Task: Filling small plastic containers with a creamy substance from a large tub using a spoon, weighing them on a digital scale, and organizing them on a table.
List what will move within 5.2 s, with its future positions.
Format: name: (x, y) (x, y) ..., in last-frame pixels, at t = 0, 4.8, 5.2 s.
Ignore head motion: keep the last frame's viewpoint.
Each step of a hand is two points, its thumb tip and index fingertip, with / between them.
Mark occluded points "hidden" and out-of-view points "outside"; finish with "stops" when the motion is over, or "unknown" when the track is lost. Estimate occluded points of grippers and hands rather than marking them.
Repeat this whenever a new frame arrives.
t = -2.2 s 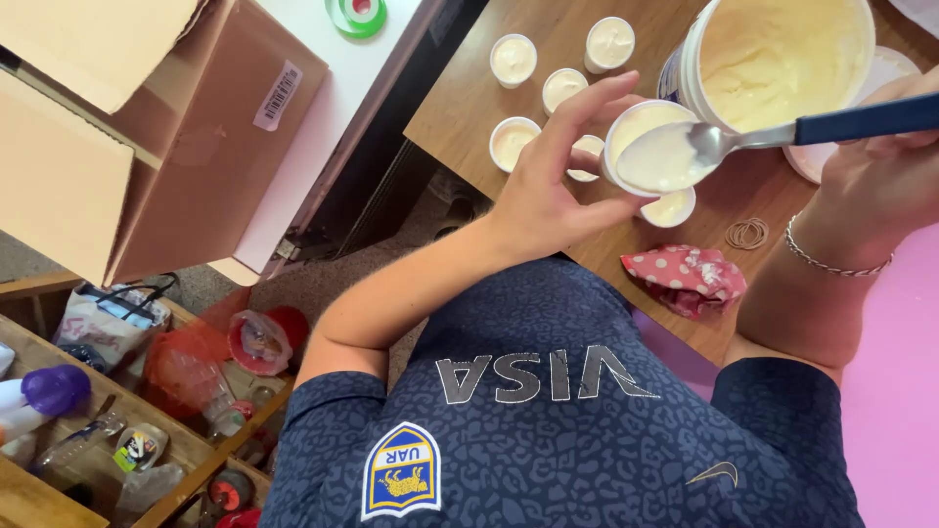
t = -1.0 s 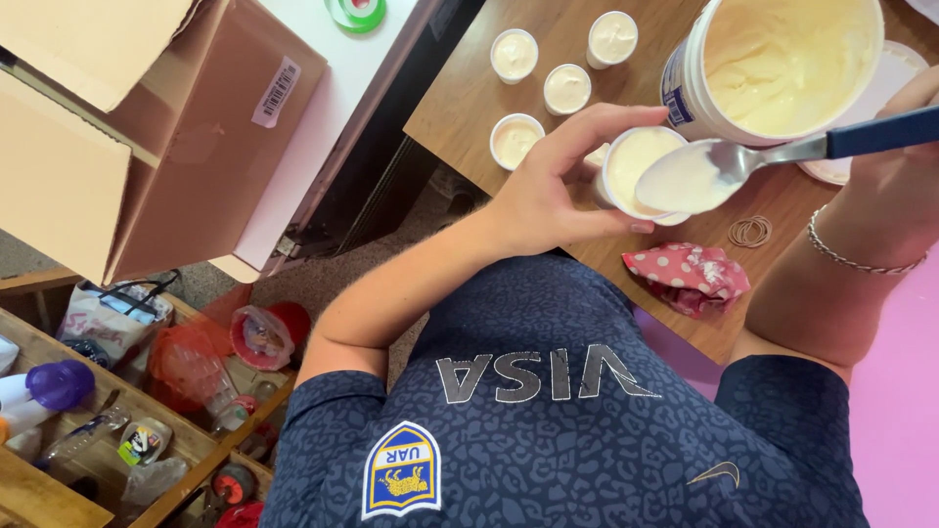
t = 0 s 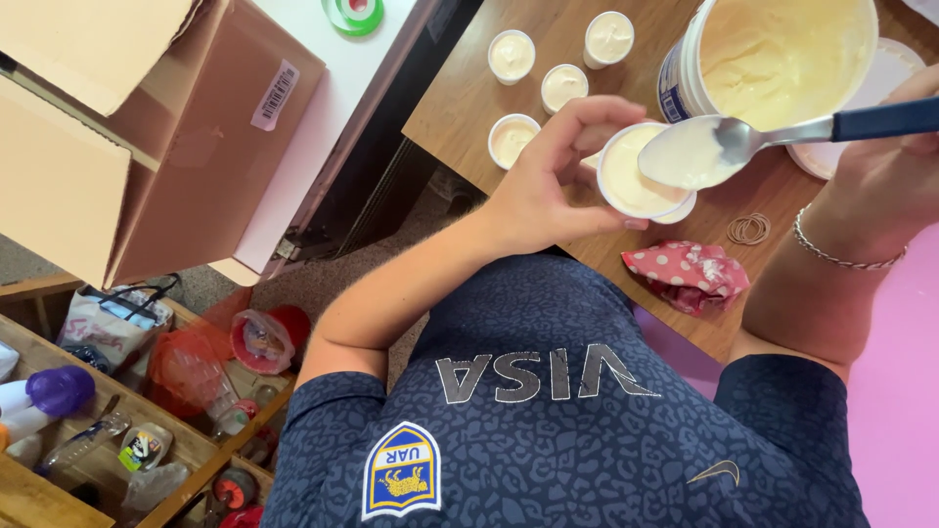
small white cup of cream: (643, 170) (606, 119) (630, 138)
left hand: (642, 230)/(637, 116) (607, 176)/(590, 83) (626, 195)/(615, 98)
right hand: outside/(923, 139) outside (839, 176)/(843, 164)

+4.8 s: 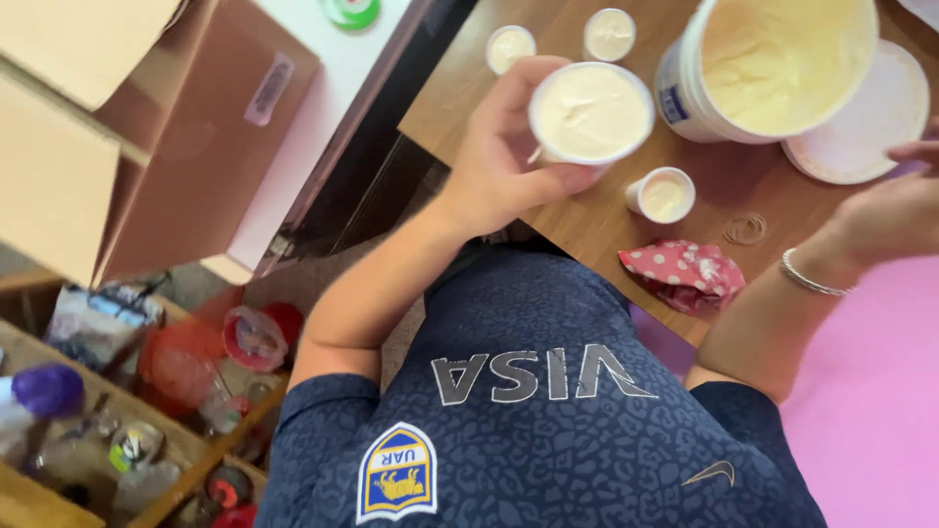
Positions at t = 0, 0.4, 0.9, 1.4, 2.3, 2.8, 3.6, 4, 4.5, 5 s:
metal spoon with blue handle: hidden (811, 117) (799, 121) (792, 123) (803, 116) (807, 123) (805, 124) (812, 125) (871, 122) (909, 73)
small white cup of cream: (590, 116) (646, 130) (620, 116) (603, 80) outside outside (580, 4) stops
small white cup of cream: (511, 48) (511, 48) (511, 48) (511, 48) (511, 48) (511, 48) (511, 48) (517, 47) (503, 12) (529, 8)
left hand: (592, 173)/(574, 79) (611, 192)/(599, 95) (598, 172)/(579, 88) (586, 130)/(563, 46) outside (584, 13)/outside (543, 44)/outside (510, 91)/(514, 17) (525, 41)/outside (582, 38)/outside
right hand: outside/(934, 133) (827, 171)/(831, 159) (821, 172)/(822, 160) (819, 172)/(821, 162) (831, 166)/(829, 159) (839, 171)/(834, 165) (843, 171)/(840, 165) (852, 173)/(849, 167) (929, 184)/(903, 170) outside/(933, 143)

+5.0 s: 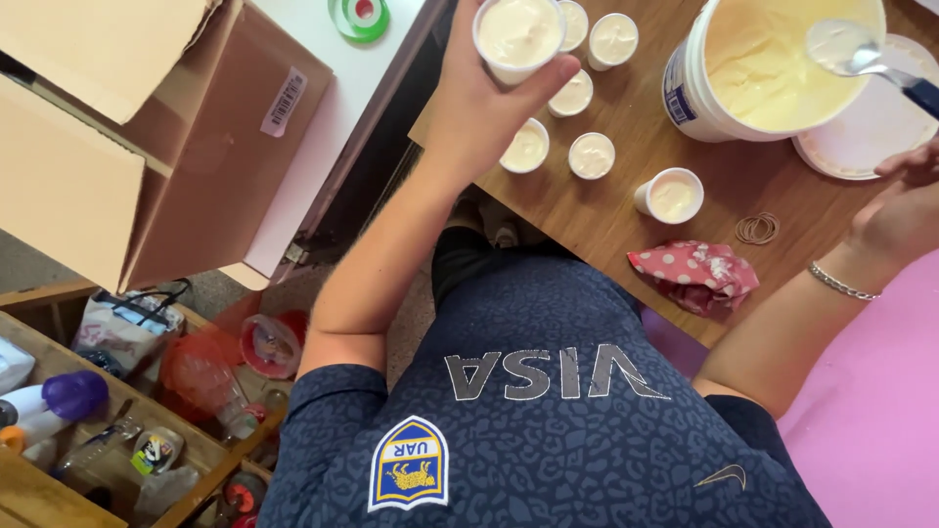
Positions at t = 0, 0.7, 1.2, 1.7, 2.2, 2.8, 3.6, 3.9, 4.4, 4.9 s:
metal spoon with blue handle: (904, 81) (819, 61) (776, 72) (772, 78) (815, 80) (818, 85) (857, 87) (845, 97) (879, 103) (855, 133)
small white cup of cream: (518, 35) (606, 168) (625, 183) (634, 182) (636, 180) (637, 181) (643, 172) (641, 177) (648, 164) (654, 166)
left hand: (570, 60)/(523, 0) (608, 207)/(604, 134) (623, 222)/(626, 157) (628, 222)/(632, 159) (632, 218)/(635, 155) (635, 219)/(638, 157) (642, 213)/(643, 150) (642, 213)/(642, 154) (645, 205)/(643, 145) (652, 207)/(652, 144)
right hand: outside/(931, 148) (855, 77)/(850, 62) (820, 81)/(812, 75) (833, 78)/(816, 79) (902, 95)/(875, 93) (906, 104)/(880, 105) outside/(917, 124) (938, 132)/(907, 127) outside outside

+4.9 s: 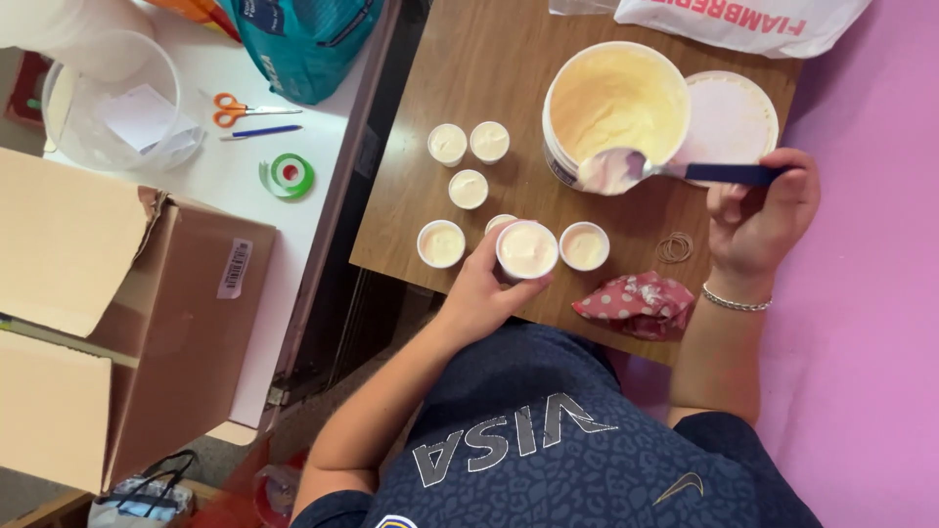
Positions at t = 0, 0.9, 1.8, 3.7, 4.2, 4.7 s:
metal spoon with blue handle: (687, 172) (630, 240) (703, 218) hidden hidden (699, 205)
small white cup of cream: (525, 251) (504, 258) (495, 242) (504, 249) stops
left hand: (549, 278)/(532, 226) (532, 295)/(505, 223) (528, 284)/(493, 202) (536, 287)/(506, 214) (535, 280)/(500, 210) (536, 274)/(497, 212)
right hand: (801, 174)/(767, 166) (783, 282)/(758, 259) (814, 198)/(794, 233) unknown

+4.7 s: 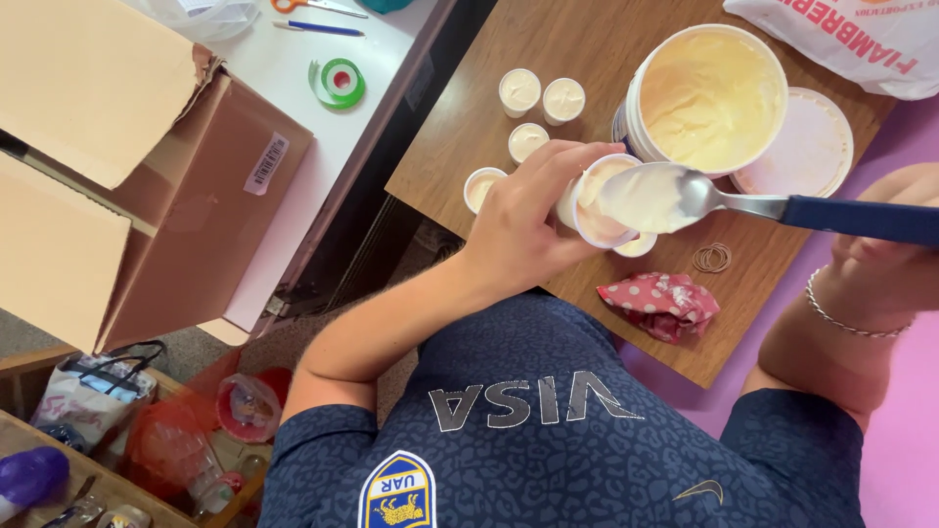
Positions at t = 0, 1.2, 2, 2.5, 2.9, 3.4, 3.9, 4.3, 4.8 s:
metal spoon with blue handle: (786, 210) (803, 203) (764, 217) (816, 209) (760, 213) (778, 204) (793, 197) (785, 185) (816, 171)
left hand: (628, 231)/(615, 152) (623, 234)/(607, 152) (626, 254)/(615, 168) (627, 255)/(617, 170) (632, 269)/(626, 177) (624, 246)/(611, 166) (613, 278)/(611, 184) (610, 271)/(626, 172) (600, 252)/(609, 169)
right hand: (901, 220)/(867, 249) (880, 222)/(902, 232) (907, 212)/(852, 243) (916, 232)/(896, 239) (887, 186)/(847, 237) unknown

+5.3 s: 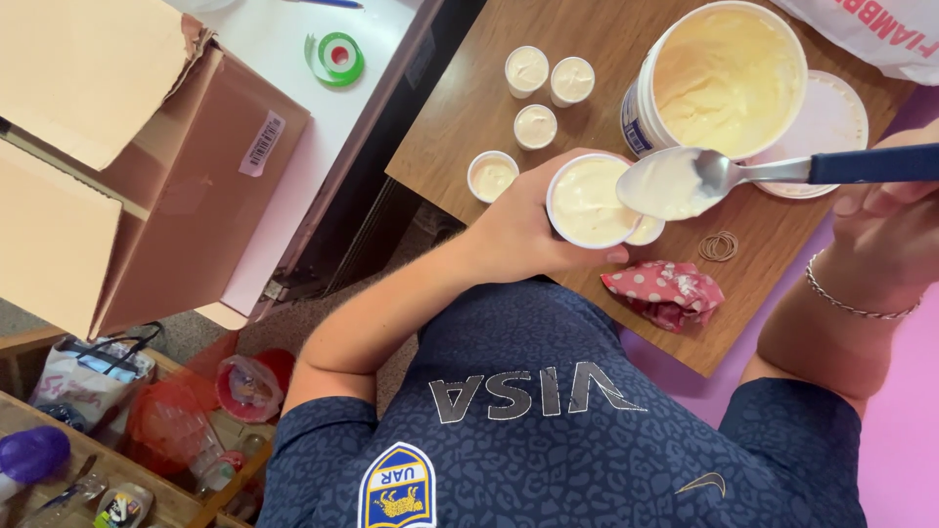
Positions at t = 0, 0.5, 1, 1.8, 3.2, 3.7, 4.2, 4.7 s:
metal spoon with blue handle: (808, 169) (773, 175) (745, 188) (782, 170) (785, 162) (783, 155) (750, 163) (791, 161)
small white cup of cream: (594, 201) (602, 217) (612, 241) (606, 191) (600, 180) (615, 197) stops
left hand: (624, 262)/(632, 169) (600, 270)/(622, 201) (588, 289)/(654, 210) (625, 232)/(621, 154) (618, 225)/(605, 143) (620, 251)/(639, 166) (627, 255)/(619, 175) (626, 245)/(635, 170)
right hand: outside/(894, 194) (920, 137)/(872, 168) (937, 97)/(882, 95) (938, 156)/(855, 213) (921, 132)/(863, 179) (917, 120)/(863, 166) (917, 118)/(858, 132) (923, 134)/(861, 172)

